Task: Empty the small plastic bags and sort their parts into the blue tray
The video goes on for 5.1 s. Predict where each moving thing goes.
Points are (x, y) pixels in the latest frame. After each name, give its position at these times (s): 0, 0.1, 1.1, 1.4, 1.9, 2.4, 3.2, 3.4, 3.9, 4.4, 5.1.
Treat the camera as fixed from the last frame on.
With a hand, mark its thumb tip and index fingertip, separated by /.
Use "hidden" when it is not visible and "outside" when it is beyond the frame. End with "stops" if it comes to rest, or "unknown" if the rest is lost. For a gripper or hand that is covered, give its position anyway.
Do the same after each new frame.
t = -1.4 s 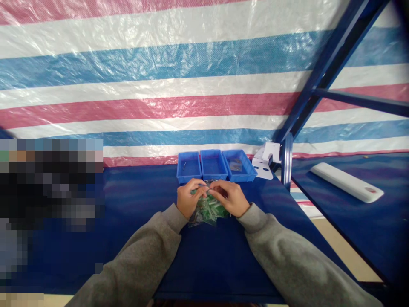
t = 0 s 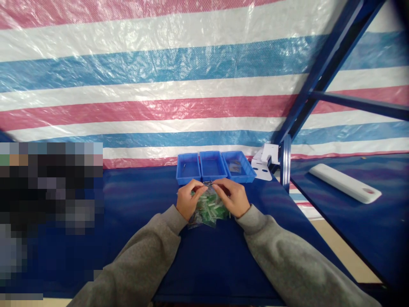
left hand: (206, 188)/(205, 190) (207, 189)/(206, 191) (204, 188)/(206, 187) (205, 188)/(207, 186) (206, 189)/(206, 187) (205, 188)/(203, 185) (197, 180)/(200, 179) (200, 184)/(204, 183) (202, 186)/(205, 179) (208, 190)/(210, 192) (208, 189)/(209, 188)
right hand: (216, 187)/(212, 186) (213, 190)/(210, 187) (213, 190)/(210, 193) (211, 191)/(209, 194) (215, 187)/(211, 187) (210, 195)/(207, 194) (210, 192)/(210, 186) (209, 194)/(209, 188) (217, 185)/(214, 186) stops

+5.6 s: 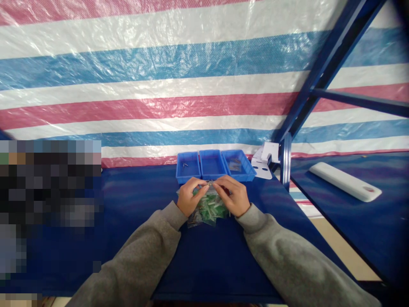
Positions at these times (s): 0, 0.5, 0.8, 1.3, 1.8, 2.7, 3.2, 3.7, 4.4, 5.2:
left hand: (208, 188)/(208, 187) (206, 187)/(206, 182) (204, 184)/(199, 176) (207, 187)/(208, 186) (204, 186)/(205, 183) (205, 186)/(207, 183) (205, 188)/(210, 181) (204, 184)/(204, 188) (210, 189)/(210, 191) (199, 182)/(200, 191)
right hand: (217, 187)/(213, 187) (216, 187)/(213, 189) (218, 186)/(212, 174) (213, 188)/(212, 188) (212, 190)/(210, 189) (215, 185)/(215, 185) (216, 184)/(216, 190) (212, 194)/(210, 177) (218, 186)/(214, 186) (217, 185)/(214, 186)

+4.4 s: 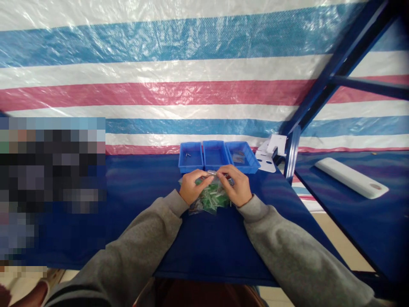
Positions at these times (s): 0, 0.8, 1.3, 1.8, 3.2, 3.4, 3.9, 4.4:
small clear plastic bag: (213, 175) (213, 169) (237, 156) stops
small bag with green parts: hidden hidden hidden (211, 184) (210, 173) stops
left hand: (212, 179)/(211, 180) (201, 171)/(201, 180) (199, 169)/(200, 177) (199, 169)/(200, 177) (205, 175)/(205, 171) (209, 177)/(209, 177) (209, 178)/(204, 187) (205, 174)/(205, 175)
right hand: (220, 176)/(216, 176) (219, 175)/(215, 176) (233, 162)/(231, 159) (213, 188)/(211, 186) (216, 176)/(217, 181) (217, 175)/(217, 181) (216, 175)/(216, 181) (215, 178)/(211, 172)

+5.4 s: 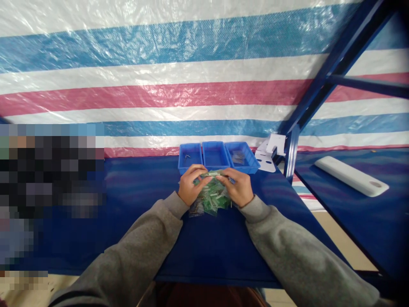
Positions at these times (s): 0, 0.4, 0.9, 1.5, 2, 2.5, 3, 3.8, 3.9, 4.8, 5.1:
small bag with green parts: (213, 177) (210, 172) (213, 177) (214, 177) (209, 173) (212, 173) (213, 177) (208, 150) (213, 154) stops
left hand: (211, 180)/(210, 177) (208, 175)/(203, 167) (210, 177)/(209, 177) (213, 180)/(212, 183) (209, 175)/(206, 167) (209, 175)/(209, 174) (201, 170)/(204, 173) (194, 167)/(194, 169) (196, 167)/(196, 170) (209, 177)/(211, 178) (212, 180)/(212, 179)
right hand: (219, 177)/(216, 178) (223, 177)/(215, 166) (219, 176)/(216, 173) (220, 176)/(218, 175) (219, 179)/(213, 173) (221, 176)/(216, 172) (219, 179)/(214, 176) (223, 170)/(227, 154) (219, 174)/(217, 167) (217, 176)/(216, 176) (215, 180)/(215, 180)

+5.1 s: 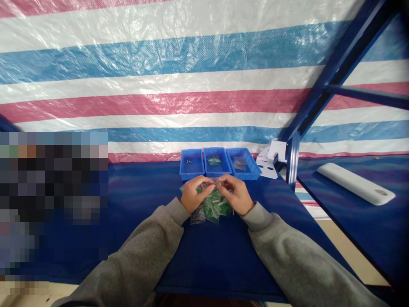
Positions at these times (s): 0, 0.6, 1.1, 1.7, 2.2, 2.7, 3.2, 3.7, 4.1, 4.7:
small clear plastic bag: (215, 183) (212, 182) (213, 182) (213, 181) (213, 180) (227, 168) (238, 162) stops
left hand: (214, 187)/(214, 186) (209, 182)/(207, 177) (209, 182)/(211, 181) (209, 180)/(208, 177) (210, 181)/(208, 175) (199, 174)/(206, 176) (200, 175)/(205, 177) (202, 176)/(206, 178) (211, 183)/(212, 178) (206, 179)/(207, 188)
right hand: (217, 186)/(217, 187) (217, 186)/(216, 176) (220, 183)/(216, 181) (223, 181)/(216, 172) (221, 182)/(215, 177) (234, 169)/(233, 168) (220, 183)/(218, 181) (216, 181)/(215, 183) (222, 179)/(222, 180) (217, 184)/(215, 182)

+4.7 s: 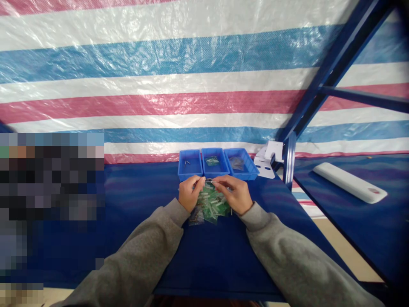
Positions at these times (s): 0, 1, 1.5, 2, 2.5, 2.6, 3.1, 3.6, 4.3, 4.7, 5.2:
left hand: (205, 180)/(205, 189) (206, 182)/(207, 183) (207, 183)/(211, 178) (211, 186)/(209, 180) (206, 181)/(207, 188) (205, 181)/(205, 191) (209, 184)/(211, 183) (207, 183)/(208, 184) (207, 182)/(211, 175) (208, 184)/(211, 175) (205, 182)/(207, 183)
right hand: (216, 185)/(213, 183) (219, 183)/(217, 192) (222, 181)/(219, 189) (216, 187)/(213, 186) (217, 185)/(215, 186) (216, 186)/(214, 186) (219, 183)/(217, 189) (221, 181)/(215, 182) (221, 182)/(216, 182) (214, 188)/(212, 187) (219, 182)/(216, 184)

